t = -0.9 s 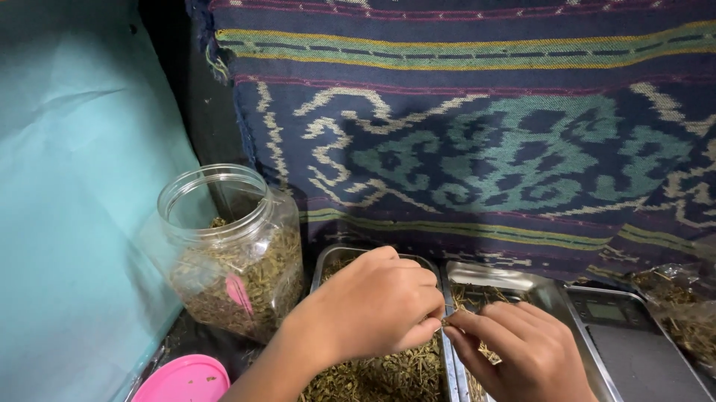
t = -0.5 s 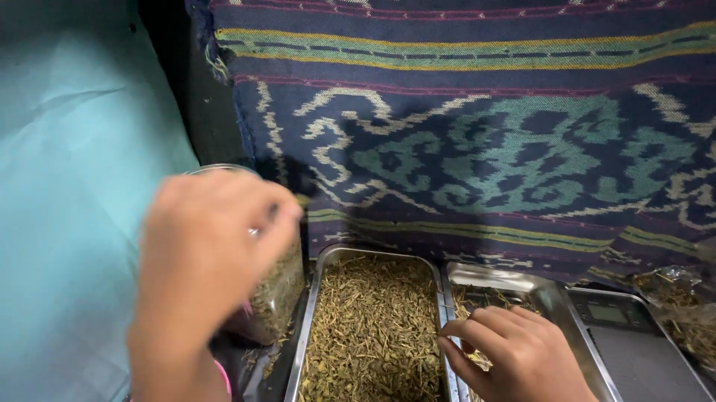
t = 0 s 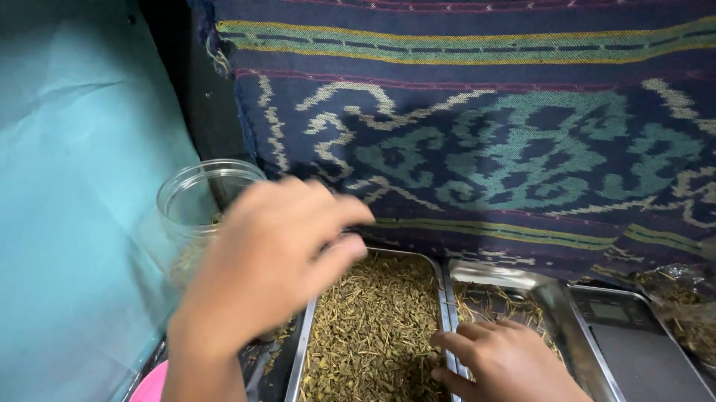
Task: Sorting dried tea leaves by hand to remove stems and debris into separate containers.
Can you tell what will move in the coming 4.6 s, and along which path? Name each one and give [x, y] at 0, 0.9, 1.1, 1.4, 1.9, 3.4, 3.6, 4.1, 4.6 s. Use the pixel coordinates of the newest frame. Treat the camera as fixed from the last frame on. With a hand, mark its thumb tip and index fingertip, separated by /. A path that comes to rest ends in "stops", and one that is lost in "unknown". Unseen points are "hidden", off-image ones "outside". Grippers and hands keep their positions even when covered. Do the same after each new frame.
left hand: [357, 248]/[362, 225] [387, 317]/[396, 264] [391, 320]/[400, 265] [402, 323]/[405, 278] [394, 309]/[398, 265] [394, 308]/[401, 265] [397, 319]/[395, 297] [376, 292]/[364, 311] [384, 289]/[367, 307]
right hand: [434, 374]/[435, 344] [434, 397]/[415, 355] [435, 398]/[421, 353] [445, 387]/[433, 343] [426, 396]/[417, 359] [401, 340]/[405, 337] [404, 326]/[407, 326] [408, 320]/[406, 317] [400, 308]/[401, 302]

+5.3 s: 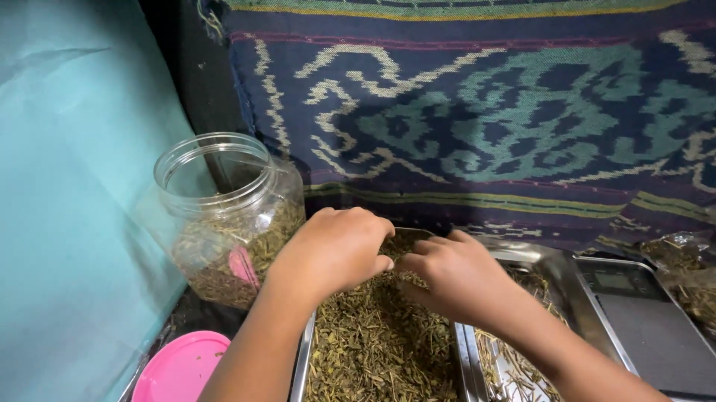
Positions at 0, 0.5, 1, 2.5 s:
thin pale tea stem: hidden hidden [399, 269] [440, 265]
left hand: [388, 262]/[384, 235] [384, 258]/[372, 244] [391, 263]/[366, 273] [405, 273]/[398, 241]
right hand: [403, 291]/[406, 272] [368, 279]/[374, 264] [396, 275]/[400, 267] [451, 277]/[452, 280]

